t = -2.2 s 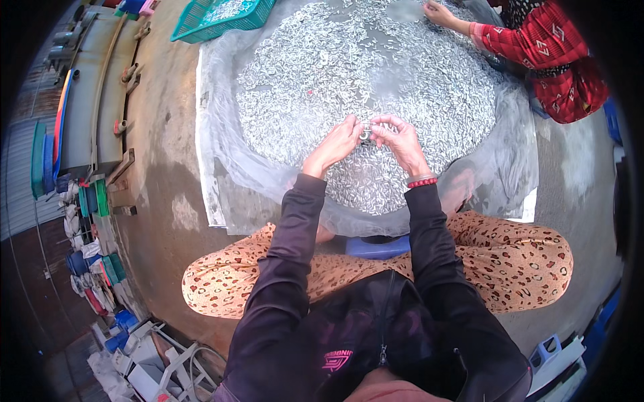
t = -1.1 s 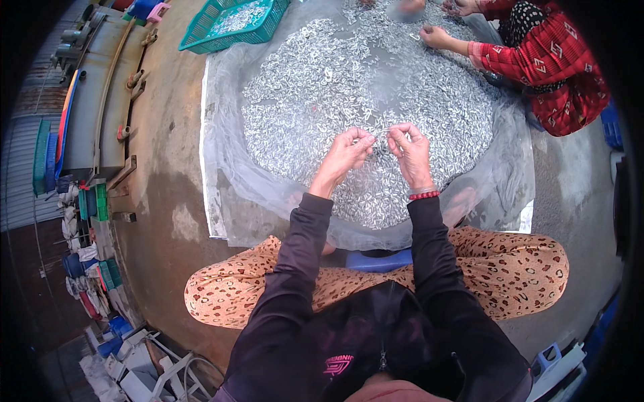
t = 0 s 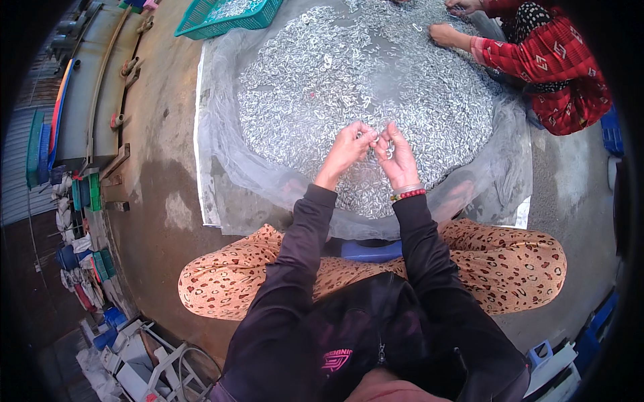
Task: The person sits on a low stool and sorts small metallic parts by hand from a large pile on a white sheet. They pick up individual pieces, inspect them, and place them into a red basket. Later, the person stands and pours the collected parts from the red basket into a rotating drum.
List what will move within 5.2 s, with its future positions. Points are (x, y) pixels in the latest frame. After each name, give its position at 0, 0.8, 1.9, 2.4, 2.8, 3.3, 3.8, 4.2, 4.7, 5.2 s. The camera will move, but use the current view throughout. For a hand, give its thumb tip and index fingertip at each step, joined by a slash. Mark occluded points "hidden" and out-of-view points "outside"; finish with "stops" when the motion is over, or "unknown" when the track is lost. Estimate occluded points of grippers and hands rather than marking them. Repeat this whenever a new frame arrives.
handful of small silvery pieces: (364, 139) (316, 147) (336, 139) (332, 134) (323, 128) (336, 129) (337, 133) (334, 127) (331, 121) (369, 138)
handful of small silvery pieces: hidden hidden (409, 153) (433, 146) (391, 170) (400, 152) (402, 155) (417, 133) (390, 137) (416, 130)
left hand: (375, 133)/(372, 136) (325, 140)/(320, 141) (351, 134)/(350, 139) (341, 124)/(345, 135) (320, 115)/(318, 128) (340, 128)/(340, 124) (347, 133)/(345, 135) (351, 130)/(347, 129) (329, 118)/(340, 113) (380, 144)/(373, 139)
right hand: (392, 124)/(387, 126) (383, 170)/(394, 172) (401, 144)/(397, 146) (437, 128)/(434, 140) (385, 172)/(385, 169) (390, 153)/(392, 146) (393, 150)/(397, 150) (420, 119)/(414, 119) (377, 140)/(377, 137) (401, 127)/(401, 127)

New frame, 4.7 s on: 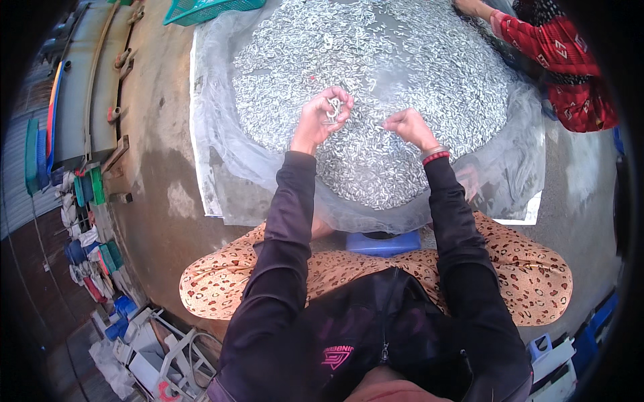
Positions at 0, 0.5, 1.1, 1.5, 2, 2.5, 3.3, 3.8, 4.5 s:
handful of small silvery pieces: (333, 109) (375, 124) (333, 112) (314, 116) (320, 109) (353, 122) hidden hidden hidden
handful of small silvery pieces: (399, 124) (427, 118) (429, 113) (413, 121) (417, 123) hidden hidden hidden hidden
left hand: (330, 105)/(342, 100) (387, 129)/(380, 124) (348, 107)/(345, 112) (323, 105)/(333, 105) (334, 112)/(331, 114) (321, 108)/(346, 92) outside (374, 91)/(368, 75) (329, 117)/(335, 97)
right hand: (383, 127)/(384, 122) (411, 114)/(411, 114) (428, 110)/(420, 99) (404, 122)/(405, 114) (405, 123)/(412, 120) (404, 109)/(404, 110) (415, 78)/(418, 56) (423, 111)/(426, 101) (409, 104)/(405, 99)

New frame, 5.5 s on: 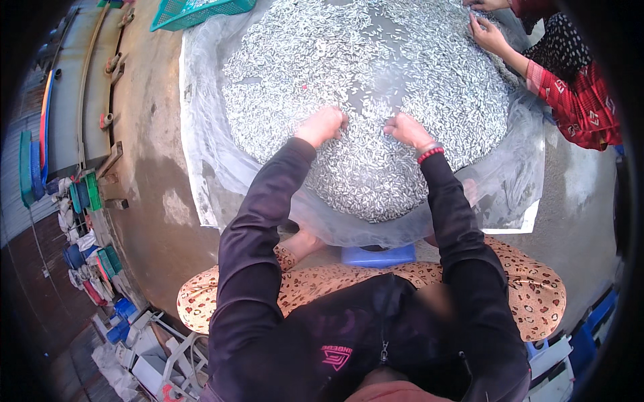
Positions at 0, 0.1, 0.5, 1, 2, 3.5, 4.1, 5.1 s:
handful of curled whitish pieces: (396, 127) (400, 130) (404, 115) (427, 118) (393, 105) (407, 106) (405, 125) (418, 130)
left hand: (339, 136)/(343, 127) (337, 136)/(338, 129) (352, 119)/(333, 123) (370, 106)/(364, 104) (313, 100)/(313, 96) (334, 89)/(330, 86) (323, 119)/(315, 115) (350, 102)/(350, 93)
right hand: (386, 131)/(388, 126) (387, 131)/(384, 128) (393, 118)/(390, 106) (416, 108)/(415, 109) (382, 97)/(377, 92) (400, 92)/(398, 87) (411, 98)/(404, 105) (437, 116)/(423, 99)

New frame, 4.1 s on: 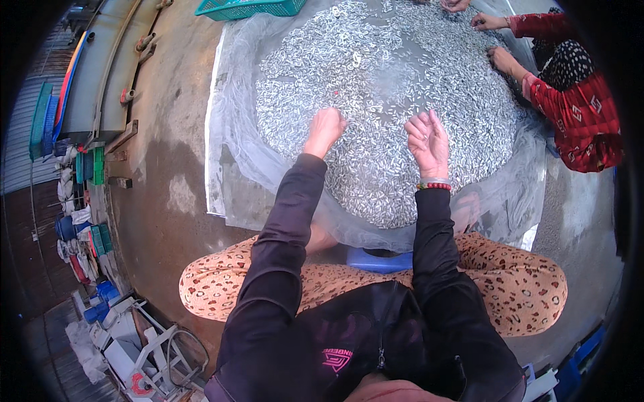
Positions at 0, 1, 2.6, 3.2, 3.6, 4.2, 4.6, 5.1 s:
handful of small silvery pieces: hidden hidden hidden (423, 172) (426, 155) (430, 153) (412, 157) (412, 156)
left hand: (348, 124)/(341, 120) (374, 114)/(375, 106) (402, 159)/(404, 144) (385, 125)/(385, 123) (370, 143)/(368, 140) (363, 125)/(368, 135) (371, 163)/(370, 156) (365, 137)/(360, 133)
right hand: (433, 113)/(426, 118) (453, 134)/(441, 118) (483, 130)/(473, 120) (414, 172)/(418, 171) (413, 149)/(419, 157) (434, 141)/(428, 139) (400, 152)/(399, 146) (409, 143)/(408, 144)

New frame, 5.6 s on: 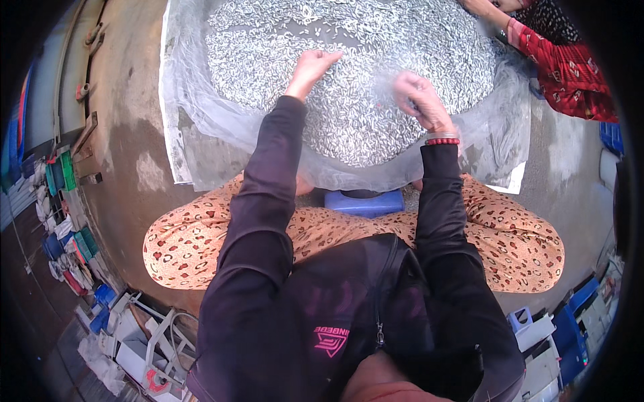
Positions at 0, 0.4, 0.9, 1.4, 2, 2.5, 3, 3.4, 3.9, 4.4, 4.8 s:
handful of small silvery pieces: (411, 98) (379, 108) (430, 98) (359, 81) (380, 80) (459, 75) (391, 60) (421, 70) (441, 81) (464, 82) (364, 50)
handful of small silvery pieces: (321, 62) (310, 51) (309, 70) (314, 66) (299, 52) (326, 58) (316, 53) (321, 56) (372, 73) (376, 80) (303, 62)
left hand: (338, 63)/(334, 63) (317, 44)/(317, 40) (323, 74)/(319, 67) (329, 70)/(323, 62) (298, 32)/(302, 40) (342, 56)/(336, 57) (330, 50)/(327, 50) (339, 57)/(334, 58) (390, 73)/(399, 70) (392, 90)/(386, 85) (307, 48)/(310, 45)
right hand: (397, 88)/(393, 91) (367, 110)/(368, 107) (440, 76)/(429, 80) (345, 80)/(350, 79) (366, 70)/(372, 78) (466, 68)/(462, 70) (379, 59)/(383, 61) (404, 54)/(403, 57) (442, 71)/(436, 64) (466, 63)/(458, 59) (355, 48)/(349, 42)

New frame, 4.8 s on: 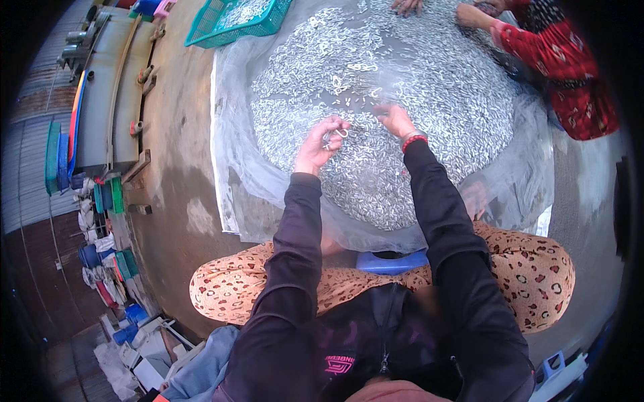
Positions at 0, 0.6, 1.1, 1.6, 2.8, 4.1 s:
handful of small silvery pieces: (389, 117) (402, 111) (404, 111) (364, 121) hidden hidden
handful of small silvery pieces: (333, 137) (355, 121) (363, 124) (361, 124) hidden hidden
left hand: (335, 123)/(338, 120) (365, 116)/(360, 116) (348, 117)/(358, 106) (346, 112)/(356, 104) (388, 130)/(391, 118) (370, 139)/(366, 137)
right hand: (381, 115)/(376, 109) (391, 110)/(395, 109) (403, 98)/(397, 88) (380, 91)/(372, 78) (396, 134)/(399, 127) (404, 135)/(399, 129)

